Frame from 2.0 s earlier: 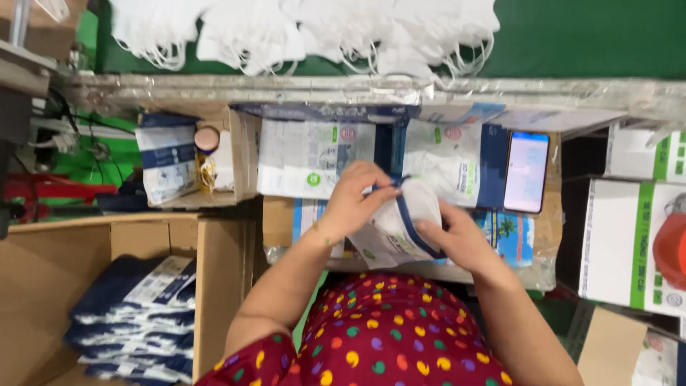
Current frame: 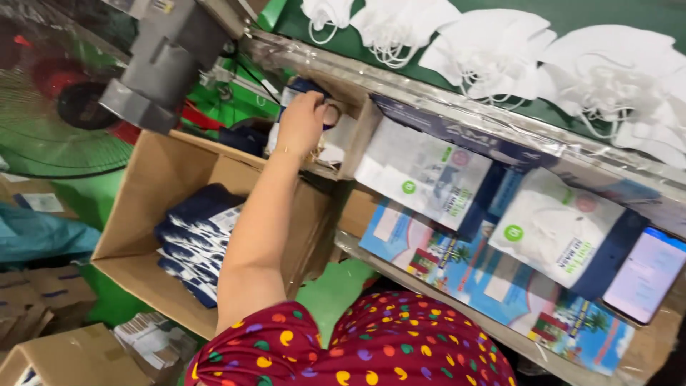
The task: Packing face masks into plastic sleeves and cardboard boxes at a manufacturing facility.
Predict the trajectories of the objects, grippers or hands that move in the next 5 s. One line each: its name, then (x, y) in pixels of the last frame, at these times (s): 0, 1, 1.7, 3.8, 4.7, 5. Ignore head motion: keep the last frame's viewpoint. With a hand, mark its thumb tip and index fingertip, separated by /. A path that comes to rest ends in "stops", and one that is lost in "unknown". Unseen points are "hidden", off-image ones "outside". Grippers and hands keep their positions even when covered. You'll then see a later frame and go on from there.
small round pink case: (330, 113) (461, 230) (477, 238) hidden hidden hidden
bunch of white face masks: (665, 113) (665, 113) (665, 113) (665, 113) (548, 281) (509, 310)
left hand: (323, 108)/(321, 98) (447, 241)/(448, 222) (467, 250)/(469, 217) (493, 127)/(507, 75) (495, 276)/(512, 241) (469, 299)/(513, 267)
right hand: outside/(646, 374) (494, 256)/(515, 243) (483, 275)/(511, 242) outside (542, 308)/(552, 291) (496, 311)/(529, 290)

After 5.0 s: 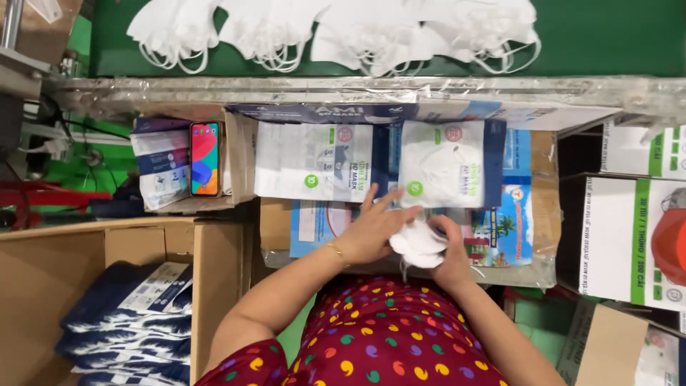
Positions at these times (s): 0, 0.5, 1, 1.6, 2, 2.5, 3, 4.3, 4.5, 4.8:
stack of filled mask sleeves: hidden (437, 150) (437, 150) (437, 150) (437, 150) (437, 150) (437, 150) (430, 160) (445, 195) (506, 278)
bunch of white face masks: (419, 243) (414, 226) (388, 239) (365, 247) (392, 199) hidden hidden hidden hidden hidden
white and navy mask sleeve: hidden (330, 160) (330, 154) (335, 153) (331, 195) (364, 235) (409, 237) hidden hidden hidden
left hand: (394, 249)/(414, 205) (398, 234)/(411, 199) (371, 169)/(368, 154) (365, 172)/(360, 171) (373, 216)/(365, 219) (397, 227)/(396, 223) (405, 233)/(405, 223) (422, 166)/(388, 137) (417, 221)/(396, 145) (481, 306)/(518, 257)
right hand: (420, 248)/(435, 217) (416, 239)/(416, 218) (403, 249)/(392, 231) (380, 241)/(379, 217) (386, 212)/(389, 203) (394, 253)/(393, 249) (414, 244)/(421, 212) (462, 163)/(487, 142) (457, 224)/(482, 180) (571, 290)/(575, 288)

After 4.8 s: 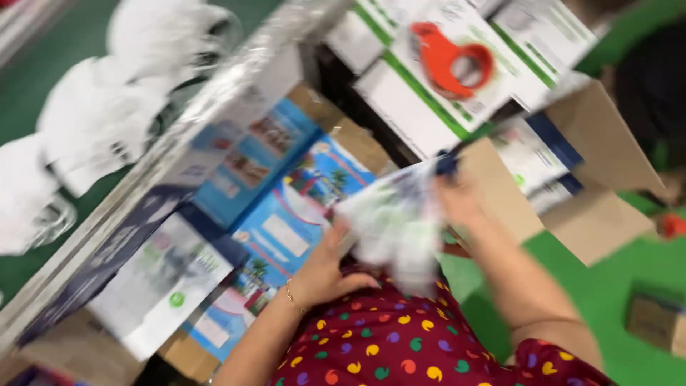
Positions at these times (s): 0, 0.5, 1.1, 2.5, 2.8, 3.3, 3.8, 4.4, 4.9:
stack of filled mask sleeves: (399, 220) (550, 197) (557, 186) hidden hidden hidden hidden hidden hidden
bunch of white face masks: (166, 32) (166, 32) (200, 36) (271, 237) (328, 198) (246, 259) (259, 243) hidden hidden
white and navy mask sleeve: hidden hidden hidden (139, 302) (149, 290) (148, 275) (216, 285) (228, 302) (274, 185)
left hand: (370, 286)/(357, 227) (388, 257)/(385, 214) (258, 82)/(225, 33) (239, 263)/(216, 233) (204, 262)/(187, 249) (198, 259)/(193, 260) (200, 264)/(189, 253) (225, 262)/(222, 258) (176, 155)/(151, 138)
right hand: (438, 188)/(441, 183) (568, 175)/(587, 159) (523, 205)/(544, 177) (280, 248)/(270, 233) (296, 201)/(295, 199) (247, 259)/(235, 243) (261, 270)/(256, 260) (256, 264)/(240, 242) (297, 176)/(299, 178)

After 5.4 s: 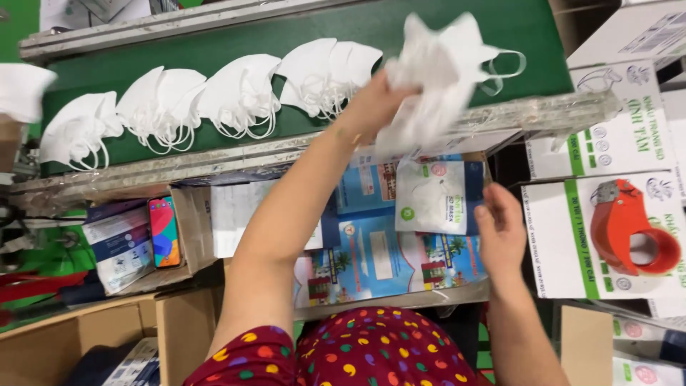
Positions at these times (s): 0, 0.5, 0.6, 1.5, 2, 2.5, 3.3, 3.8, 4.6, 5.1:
bunch of white face masks: (427, 91) (396, 228) (383, 239) (423, 219) (485, 240) (480, 260) (374, 249) (368, 244) (391, 244) (380, 233)
white and navy mask sleeve: hidden (279, 223) (279, 223) (338, 262) (296, 226) (277, 238) (277, 238) (277, 238) (277, 227) (318, 231)
left hand: (414, 101)/(413, 79) (339, 223)/(338, 200) (351, 235)/(347, 215) (395, 257)/(384, 228) (308, 222)/(296, 212) (487, 75)/(487, 61) (357, 272)/(358, 223) (350, 254)/(359, 229) (306, 243)/(298, 220) (347, 254)/(337, 251)
right hand: (476, 212)/(491, 189) (403, 229)/(404, 215) (398, 237)/(398, 224) (430, 238)/(440, 218) (487, 252)/(498, 230) (489, 274)/(496, 251) (386, 265)/(388, 235) (372, 265)/(376, 235) (404, 258)/(389, 241) (368, 237)/(372, 227)

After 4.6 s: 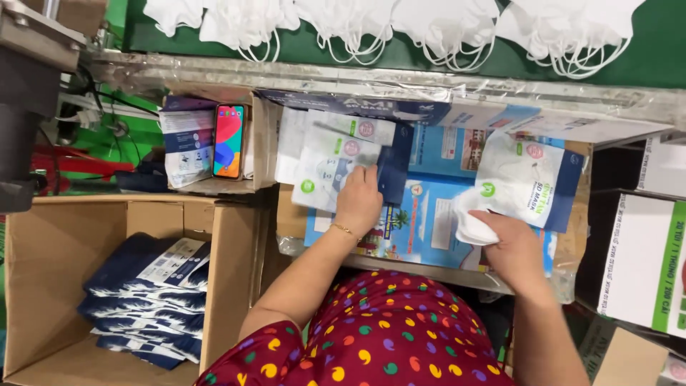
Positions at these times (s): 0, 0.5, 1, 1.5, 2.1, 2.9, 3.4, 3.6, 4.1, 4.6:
bunch of white face masks: (473, 218) (462, 203) hidden hidden hidden hidden hidden hidden hidden hidden
bunch of white face masks: (566, 32) (566, 32) (566, 32) (566, 32) (583, 1) (442, 220) (541, 314) (469, 211) (434, 206) (457, 200)
white and navy mask sleeve: (348, 166) (401, 182) (427, 231) (430, 237) (536, 178) stops
white and navy mask sleeve: hidden hidden hidden hidden hidden (356, 160) (354, 151) (357, 155) (399, 156) (415, 223)
left hand: (375, 191)/(373, 166) (426, 214)/(416, 209) (435, 203)/(435, 197) (452, 217)/(446, 212) (572, 43)/outside (418, 224)/(453, 186) (400, 184)/(395, 161) (395, 177)/(395, 164) (421, 205)/(414, 196) (429, 182)/(428, 167)
right hand: (482, 235)/(471, 214) (447, 203)/(454, 194) (446, 238)/(441, 225) (452, 221)/(450, 214) (568, 199)/(585, 186) (431, 231)/(463, 194) (486, 248)/(477, 228) (462, 229)/(460, 208) (445, 207)/(450, 193) (446, 220)/(444, 201)

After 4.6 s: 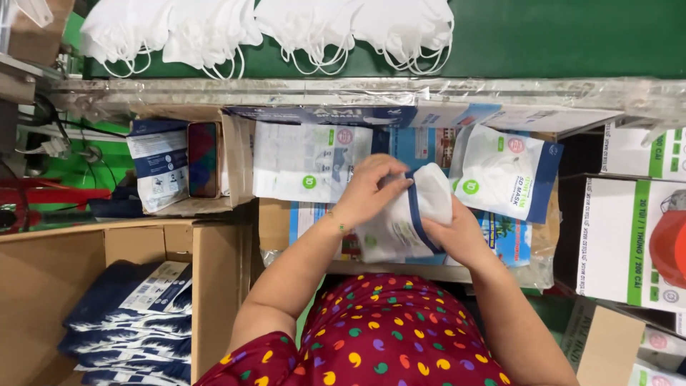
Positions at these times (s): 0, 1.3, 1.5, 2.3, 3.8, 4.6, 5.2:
bunch of white face masks: (403, 30) (531, 12) (527, 3) (417, 215) (402, 211) hidden hidden
white and navy mask sleeve: (394, 225) (505, 170) (505, 171) stops
white and navy mask sleeve: hidden (325, 163) (325, 163) (325, 163) (366, 169) (400, 233) (411, 243)
left hand: (403, 184)/(400, 170) (554, 61)/outside (523, 30)/outside (398, 219)/(416, 175) (396, 205)/(390, 199) (417, 224)/(413, 220) (418, 220)/(415, 214)
right hand: (424, 219)/(421, 201) (543, 182)/(538, 180) (540, 188)/(568, 173) (405, 230)/(416, 199) (414, 224)/(417, 209) (409, 255)/(410, 238) (434, 236)/(432, 229)

